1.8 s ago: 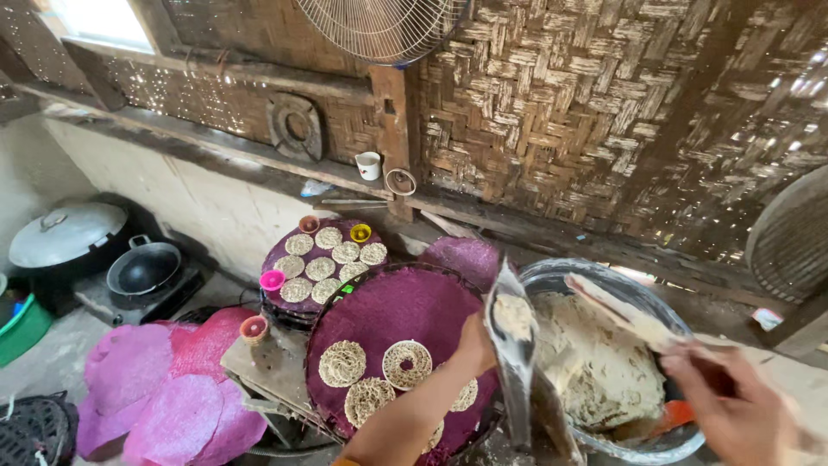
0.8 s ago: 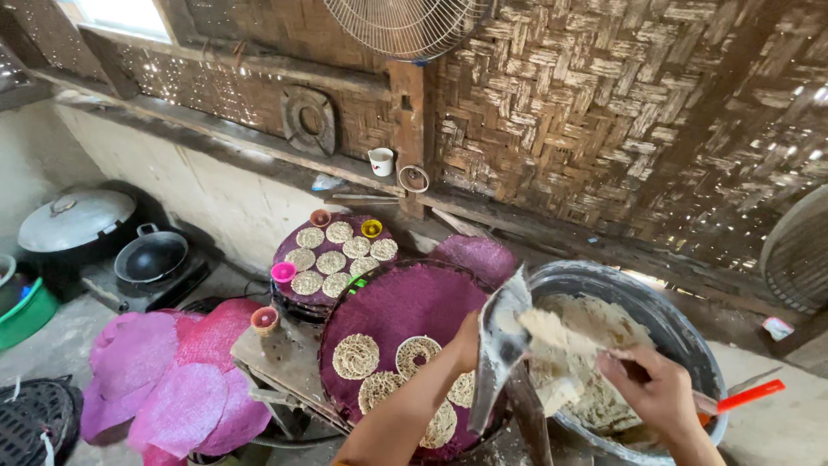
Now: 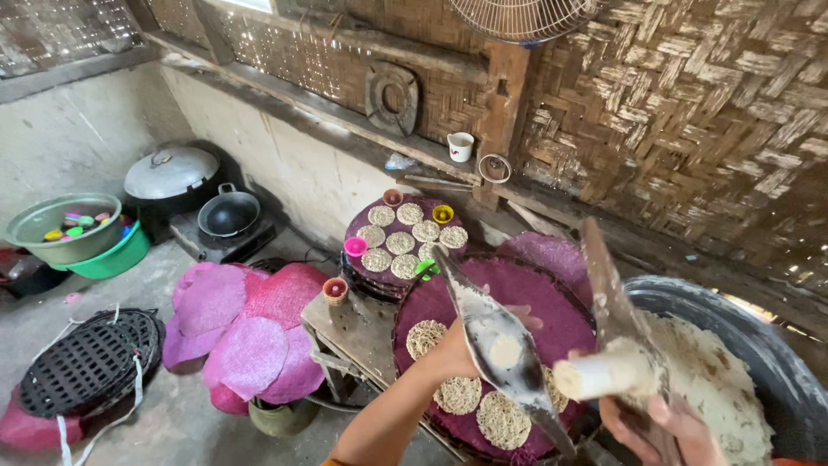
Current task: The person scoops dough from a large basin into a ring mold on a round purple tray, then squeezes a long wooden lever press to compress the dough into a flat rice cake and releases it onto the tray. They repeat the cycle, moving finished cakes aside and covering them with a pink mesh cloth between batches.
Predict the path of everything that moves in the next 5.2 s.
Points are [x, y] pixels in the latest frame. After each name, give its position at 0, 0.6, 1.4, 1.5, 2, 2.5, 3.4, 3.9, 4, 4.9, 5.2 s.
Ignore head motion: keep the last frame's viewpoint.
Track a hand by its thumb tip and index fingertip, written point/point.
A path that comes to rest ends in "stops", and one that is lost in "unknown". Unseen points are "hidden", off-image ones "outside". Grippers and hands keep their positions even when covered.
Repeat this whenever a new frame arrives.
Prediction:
wooden press barrel with handles: [502, 349] [507, 337] [535, 358] [544, 348] [526, 349] [524, 355] [406, 337] [352, 362] [353, 360] [424, 324] [483, 321]
wooden press plunger with handles: [627, 356] [538, 313] [613, 299] [607, 294] [560, 326] [555, 337] [424, 327] [306, 373] [306, 371] [461, 310] [539, 286]
white ring mold: [494, 361] [494, 361] [494, 361] [494, 361] [494, 361] [494, 361] [505, 372] [505, 338] [496, 326] [485, 329] [481, 329]
left hand: [520, 375]/[533, 325] [512, 359]/[519, 323] [481, 289]/[514, 179] [510, 277]/[518, 182] [454, 233]/[482, 224] [451, 242]/[474, 239] [444, 324]/[428, 295] [343, 338]/[353, 323] [339, 340]/[348, 325] [445, 329]/[425, 297] [433, 276]/[448, 203]
right hand: [629, 384]/[629, 330] [537, 381]/[558, 313] [689, 397]/[583, 381] [692, 388]/[594, 380] [618, 375]/[580, 384] [617, 399]/[597, 410] [531, 354]/[535, 351] [529, 329]/[535, 326] [517, 316]/[524, 315] [526, 328]/[473, 335] [598, 327]/[530, 338]

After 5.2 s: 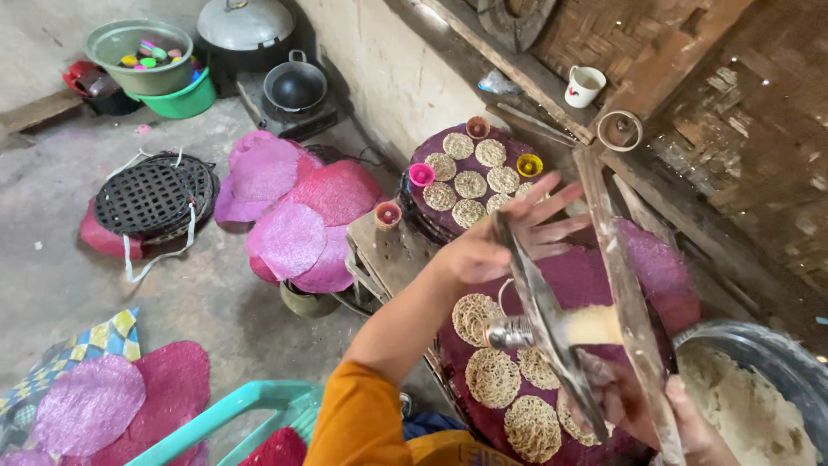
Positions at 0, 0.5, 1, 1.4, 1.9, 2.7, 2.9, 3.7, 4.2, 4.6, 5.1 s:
wooden press barrel with handles: [543, 326] [577, 311] [547, 294] [566, 292] [543, 293] [482, 286] [470, 303] [418, 370] [421, 378] [433, 390] [500, 363]
wooden press plunger with handles: [634, 317] [637, 295] [584, 284] [595, 281] [569, 290] [504, 288] [412, 322] [375, 338] [377, 338] [399, 351] [537, 379]
white ring mold: [523, 303] [523, 303] [523, 303] [523, 303] [523, 303] [523, 303] [518, 306] [621, 389] [529, 429] stops
left hand: [510, 269]/[558, 173] [564, 183]/[591, 152] [485, 150]/[529, 152] [506, 146]/[541, 154] [483, 158]/[520, 170] [517, 306]/[518, 261] [438, 323]/[437, 292] [411, 323]/[416, 305] [417, 330]/[422, 307] [431, 339]/[435, 314] [538, 395]/[539, 351]
right hand: [682, 384]/[585, 351] [673, 326]/[610, 350] [610, 309]/[583, 323] [624, 311]/[615, 311] [598, 325]/[587, 310] [560, 297]/[552, 284] [542, 301]/[550, 300] [647, 392]/[651, 394] [667, 384]/[669, 384] [620, 454]/[607, 451] outside

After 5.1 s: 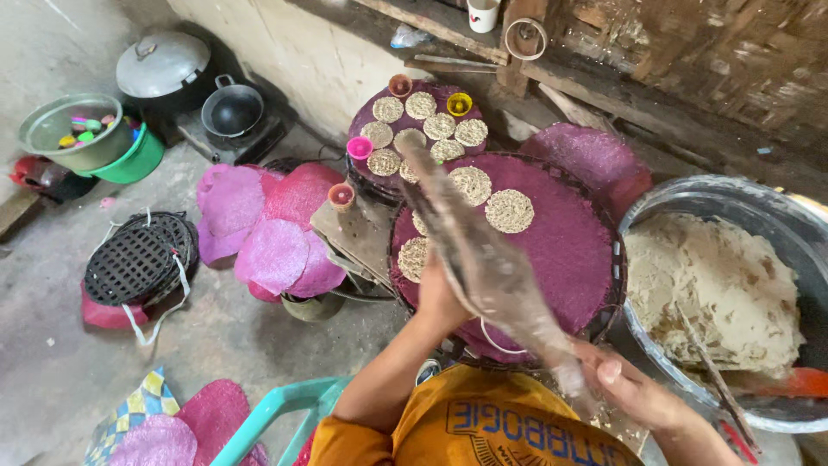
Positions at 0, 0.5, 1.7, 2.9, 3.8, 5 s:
wooden press barrel with handles: [455, 272] [550, 319] [524, 333] [620, 316] [514, 276] [508, 298]
wooden press plunger with handles: [494, 274] [584, 306] [550, 323] [761, 363] [647, 288] [592, 318]
dough-covered spatula with wooden handle: [709, 362] [709, 362] [709, 362] [709, 362] [713, 361] [730, 321]
left hand: [498, 287]/[485, 248] [448, 178]/[508, 167] [436, 214]/[467, 218] [595, 308]/[592, 294] [553, 273]/[563, 238] [550, 321]/[550, 286]
right hand: [604, 364]/[559, 347] [646, 347]/[621, 374] [602, 363]/[591, 373] [772, 325]/[809, 293] [708, 369]/[726, 364] [741, 335]/[730, 319]

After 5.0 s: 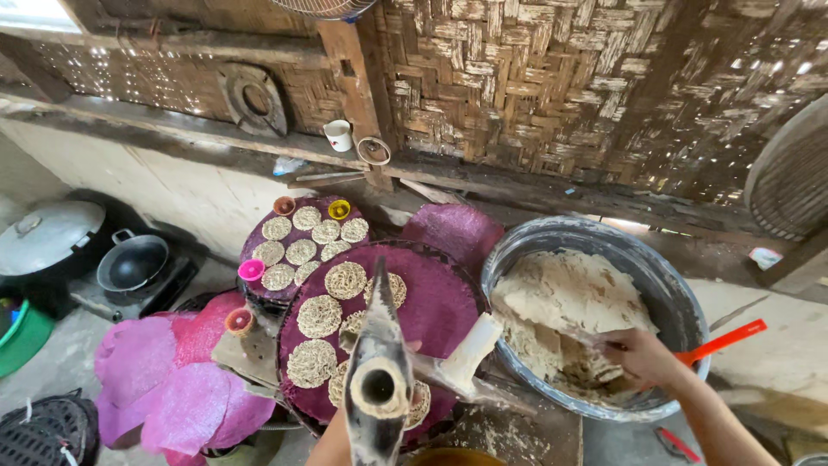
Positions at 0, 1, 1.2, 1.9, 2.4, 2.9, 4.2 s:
wooden press barrel with handles: [378, 378] [506, 324] [503, 324] [516, 329] [505, 327] [479, 313] [488, 306]
wooden press plunger with handles: [455, 373] [528, 377] [528, 376] [536, 391] [523, 380] [519, 373] [531, 358]
dough-covered spatula with wooden handle: [582, 337] [588, 342] [601, 309] [609, 303] [583, 331] [593, 309] [606, 327]
left hand: [418, 388]/[416, 354] [506, 330]/[498, 308] [504, 327]/[496, 304] [513, 321]/[508, 298] [507, 325]/[500, 300] [507, 323]/[513, 293] [496, 280]/[503, 264]
right hand: [590, 346]/[582, 335] [650, 382]/[613, 340] [675, 336]/[683, 307] [695, 324]/[697, 296] [655, 357]/[651, 331] [650, 331]/[664, 299] [645, 360]/[649, 345]

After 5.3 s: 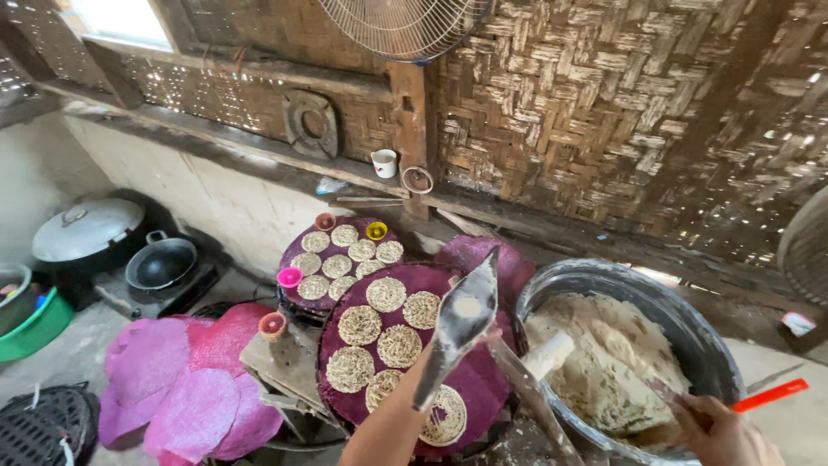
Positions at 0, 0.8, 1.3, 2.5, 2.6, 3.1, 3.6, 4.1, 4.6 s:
wooden press barrel with handles: [464, 317] [438, 379] [441, 381] [476, 405] [468, 401] [478, 403] [464, 392] [472, 392] [472, 386]
wooden press plunger with handles: [528, 382] [505, 334] [459, 355] [506, 382] [497, 376] [511, 376] [503, 365] [505, 371] [505, 358]
dough-covered spatula with wooden handle: [647, 382] [637, 399] [631, 410] stops
left hand: [476, 297]/[496, 293] [452, 395]/[453, 367] [463, 404]/[458, 370] [379, 297]/[401, 295] [376, 295]/[394, 295] [358, 289]/[405, 271] [337, 283]/[395, 254] [359, 284]/[408, 260] [357, 283]/[406, 256]
right hand: [674, 405]/[682, 393] [509, 414]/[520, 322] [478, 436]/[485, 355] [567, 420]/[556, 437] [561, 422]/[554, 432] [584, 443]/[561, 426] [576, 424]/[551, 422] [567, 418]/[561, 426] [557, 394]/[540, 412]

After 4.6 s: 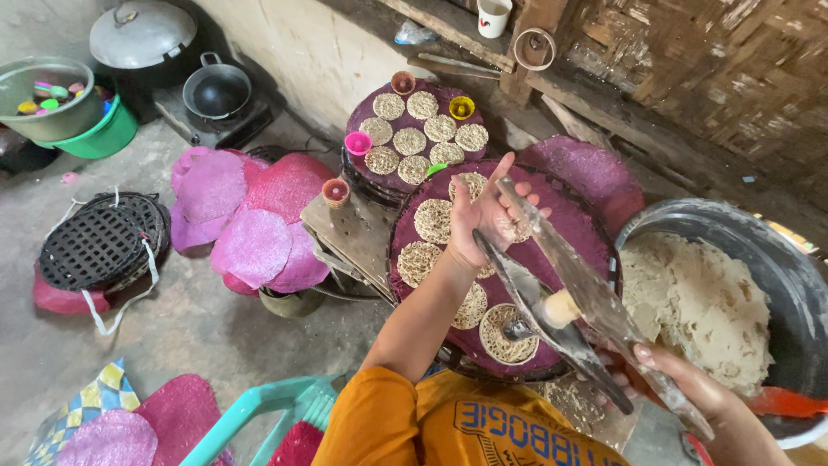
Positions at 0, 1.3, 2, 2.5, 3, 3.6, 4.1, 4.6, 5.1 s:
wooden press barrel with handles: [546, 317] [427, 296] [407, 295] [404, 279] [409, 275] [563, 285] [560, 282] [557, 255] [541, 281]
wooden press plunger with handles: [595, 300] [453, 289] [373, 298] [372, 293] [445, 271] [627, 268] [600, 268] [587, 240] [562, 268]
white ring mold: [508, 334] [508, 334] [525, 305] [525, 281] stops
left hand: [447, 176]/[513, 154] [471, 297]/[457, 248] [427, 297]/[411, 255] [429, 284]/[416, 248] [464, 276]/[451, 242] [505, 136]/[572, 113] [487, 135]/[532, 139] [489, 108]/[524, 122] [466, 141]/[517, 143]
right hand: [636, 348]/[602, 353] [542, 320]/[543, 309] [555, 301]/[562, 300] [551, 278]/[559, 275] [553, 305]/[549, 284] [669, 309]/[592, 326] [631, 298]/[599, 325] [617, 277]/[600, 299] [596, 305]/[585, 320]

